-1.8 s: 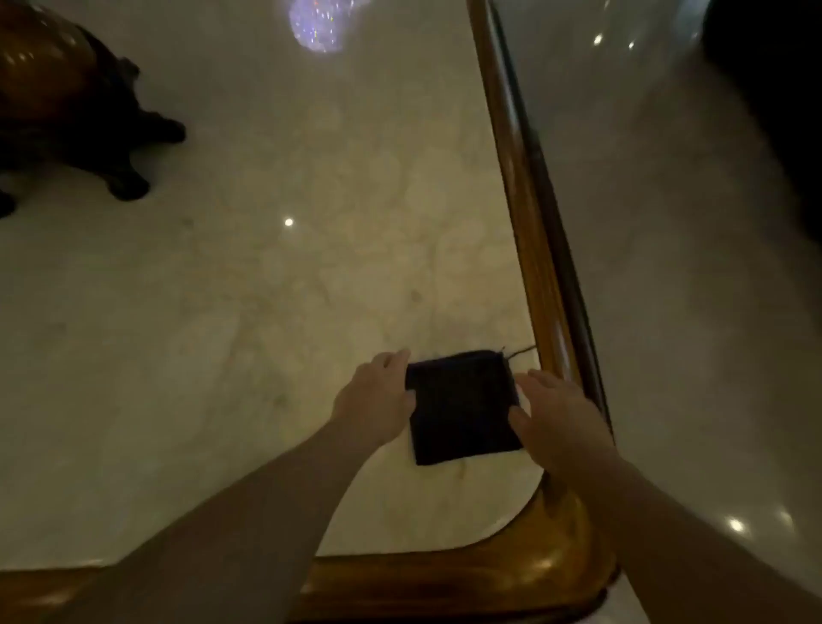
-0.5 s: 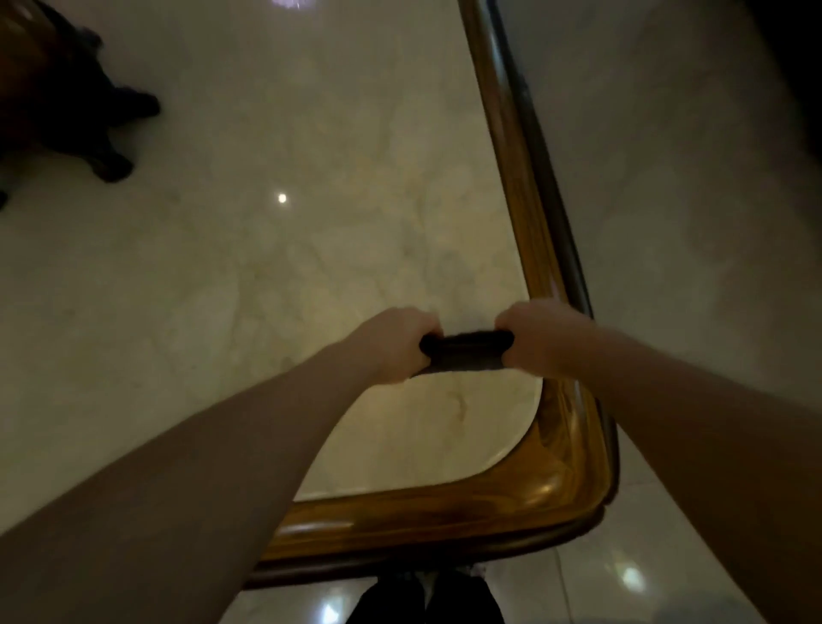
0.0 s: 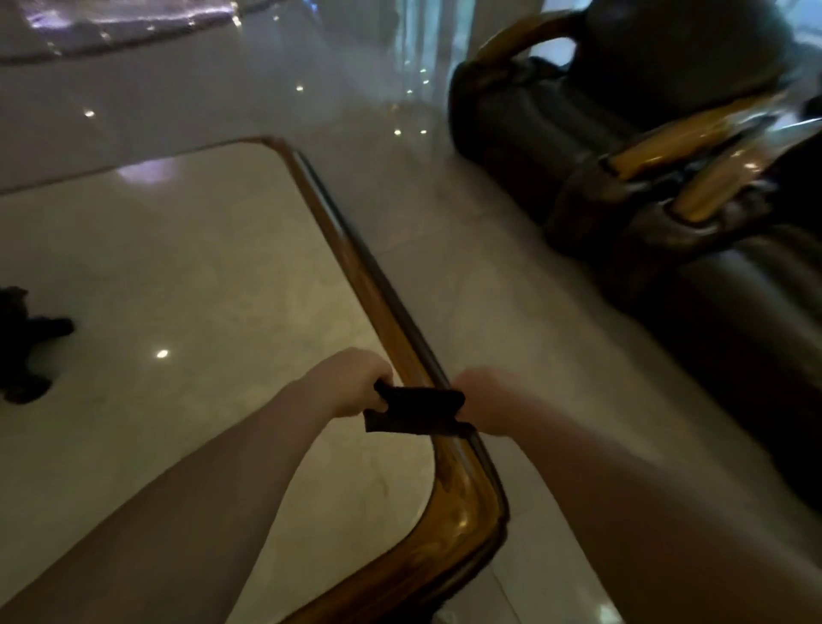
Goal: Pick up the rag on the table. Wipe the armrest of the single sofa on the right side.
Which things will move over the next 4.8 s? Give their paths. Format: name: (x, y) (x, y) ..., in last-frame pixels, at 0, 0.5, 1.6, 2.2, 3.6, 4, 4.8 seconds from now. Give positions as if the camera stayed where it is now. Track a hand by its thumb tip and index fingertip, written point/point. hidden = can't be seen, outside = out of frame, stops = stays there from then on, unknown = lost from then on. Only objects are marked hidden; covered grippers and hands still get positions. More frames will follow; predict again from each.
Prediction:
dark folded rag: (417, 409) (681, 421) outside outside outside outside outside
left hand: (385, 403)/(387, 394) (635, 378)/(656, 375) outside outside outside outside outside
right hand: (463, 408)/(473, 416) (777, 447)/(763, 444) unknown

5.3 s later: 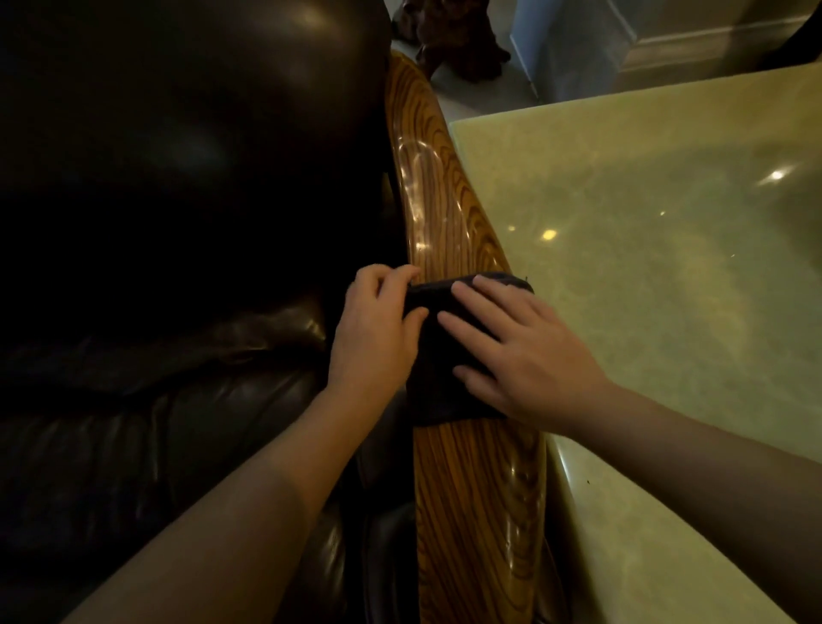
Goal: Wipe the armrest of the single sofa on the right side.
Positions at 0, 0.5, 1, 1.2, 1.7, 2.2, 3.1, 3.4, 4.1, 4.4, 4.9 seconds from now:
dark folded rag: (465, 350) (464, 338) (445, 269) (431, 224) (420, 166) (422, 180) (466, 379) (467, 387) (481, 392) (487, 354) hidden
left hand: (421, 308)/(411, 266) (447, 367)/(452, 314) (437, 284)/(434, 228) (428, 234)/(422, 182) (419, 173)/(414, 123) (418, 190)/(416, 143) (450, 416)/(449, 357) (443, 370)/(439, 321) (433, 343)/(436, 315) (429, 322)/(440, 297) unknown
right hand: (463, 368)/(448, 315) (454, 373)/(442, 319) (441, 291)/(426, 241) (429, 237)/(414, 191) (418, 176)/(406, 132) (420, 192)/(406, 148) (452, 421)/(436, 359) (477, 377)/(464, 344) (505, 344)/(494, 333) (549, 328)/(538, 319) unknown

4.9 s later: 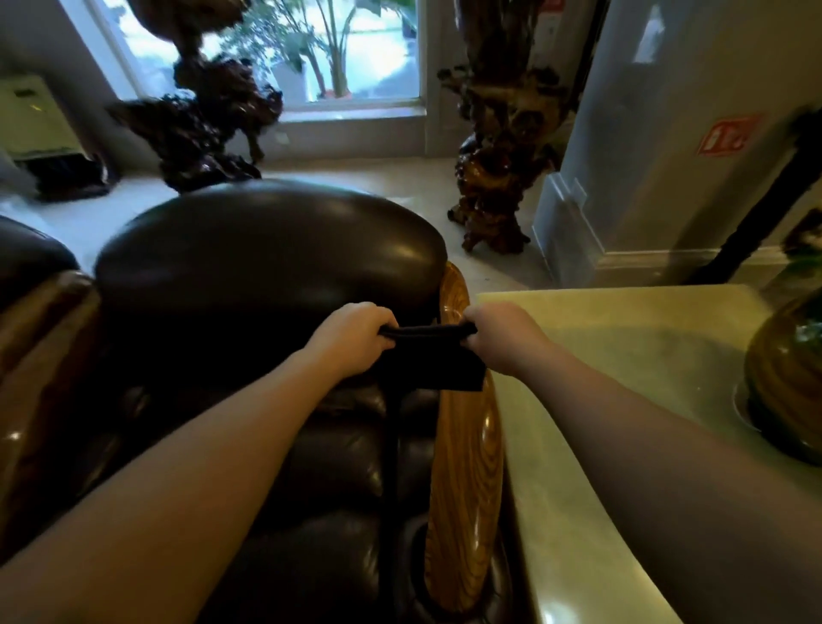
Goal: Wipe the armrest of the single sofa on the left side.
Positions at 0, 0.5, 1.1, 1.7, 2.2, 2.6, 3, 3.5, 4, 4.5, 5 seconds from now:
dark folded rag: (430, 356) (340, 355) (124, 440) outside outside outside outside outside outside outside outside
left hand: (393, 340)/(400, 332) (289, 331)/(307, 313) (96, 402)/(113, 390) outside outside outside outside outside outside outside outside
right hand: (464, 338)/(455, 333) (378, 332)/(370, 329) (146, 413)/(152, 424) outside outside outside outside outside outside outside (12, 426)/(25, 402)

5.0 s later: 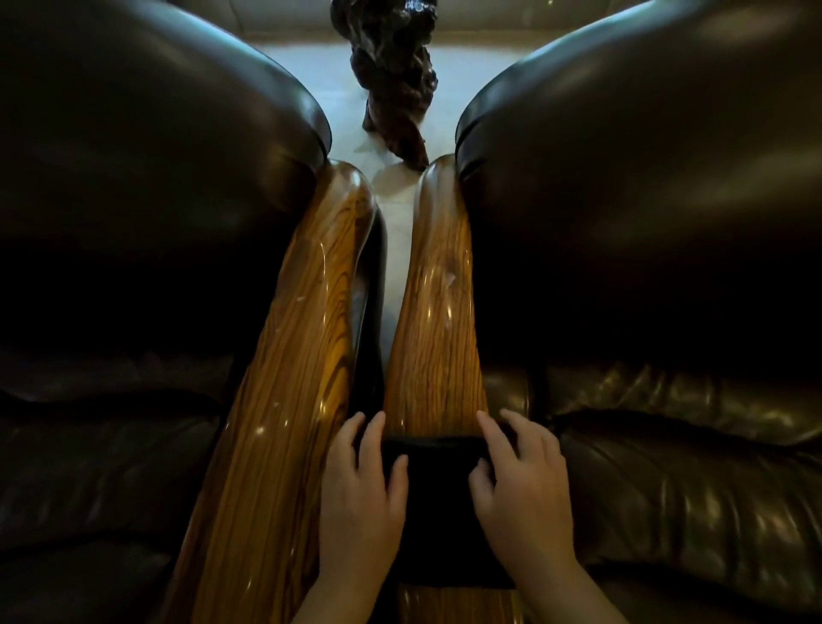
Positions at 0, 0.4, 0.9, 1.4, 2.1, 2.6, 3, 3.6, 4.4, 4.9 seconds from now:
dark folded rag: (446, 511) (445, 505) (444, 438) (442, 313) (441, 244) (438, 258) (435, 348) (445, 498) (447, 518) (451, 530)
left hand: (400, 465)/(385, 422) (443, 530)/(438, 474) (443, 452)/(436, 403) (442, 318)/(436, 278) (439, 246)/(433, 214) (438, 260)/(429, 228) (436, 358)/(428, 314) (449, 538)/(438, 464) (411, 461)/(375, 401) (402, 479)/(407, 453)
right hand: (479, 470)/(482, 419) (456, 520)/(453, 472) (451, 447)/(450, 401) (447, 313)/(445, 279) (446, 241)/(443, 211) (443, 256)/(443, 225) (440, 356)/(442, 314) (457, 510)/(452, 464) (482, 479)/(505, 408) (481, 489)/(477, 471)

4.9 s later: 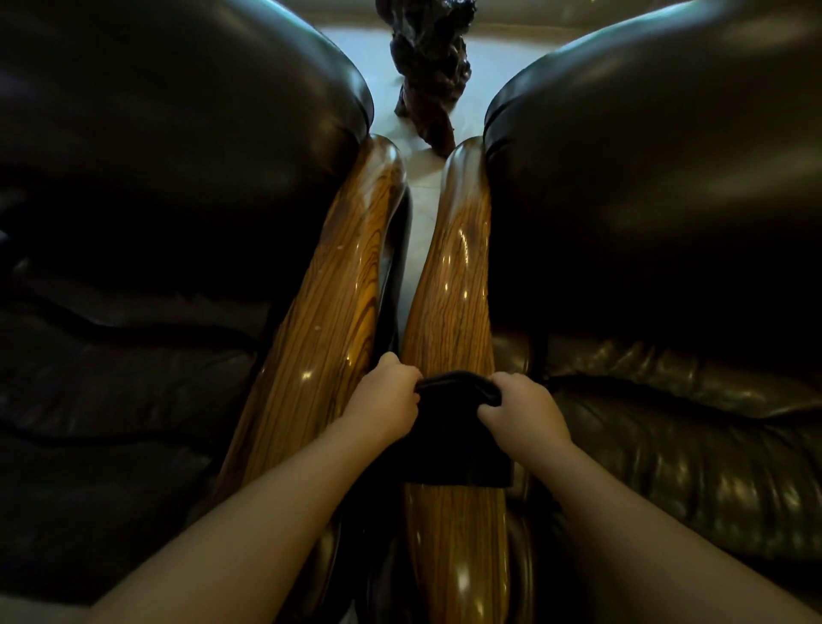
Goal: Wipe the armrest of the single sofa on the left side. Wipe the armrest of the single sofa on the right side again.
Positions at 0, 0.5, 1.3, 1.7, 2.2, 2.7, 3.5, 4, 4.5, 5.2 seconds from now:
dark folded rag: (453, 431) (424, 430) outside (1, 595) (102, 592) (164, 540) (263, 432) (279, 425) (311, 346) (335, 259)
left hand: (417, 389)/(422, 373) (353, 425)/(388, 391) outside outside/(8, 506) (48, 552)/(100, 536) (126, 514)/(161, 509) (241, 437)/(248, 396) (263, 447)/(279, 411) (297, 368)/(307, 336) (330, 266)/(333, 235)
right hand: (480, 401)/(479, 390) (470, 413)/(461, 405) outside (87, 572)/(62, 600) (171, 576)/(170, 580) (212, 536)/(207, 539) (286, 451)/(309, 412) (268, 455)/(290, 416) (300, 374)/(319, 340) (331, 271)/(342, 238)

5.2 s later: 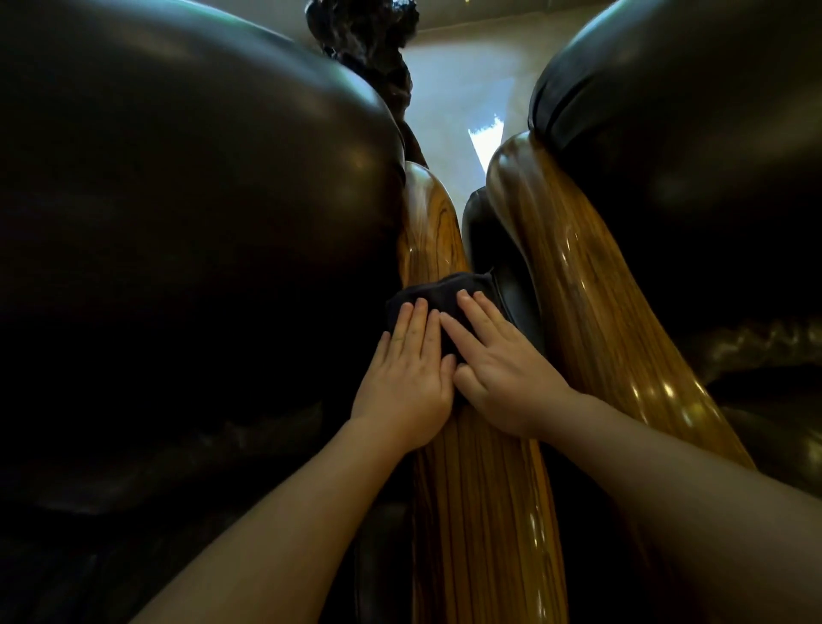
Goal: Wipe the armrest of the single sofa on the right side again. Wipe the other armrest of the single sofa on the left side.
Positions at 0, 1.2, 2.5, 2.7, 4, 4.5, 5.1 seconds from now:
dark folded rag: (448, 338) (446, 328) outside outside hidden hidden hidden
left hand: (450, 353)/(432, 306) (450, 344)/(429, 299) outside/(429, 556) (435, 600)/(405, 516) unknown
right hand: (453, 359)/(442, 306) (448, 345)/(442, 294) outside/(549, 568) (530, 620)/(568, 516) unknown

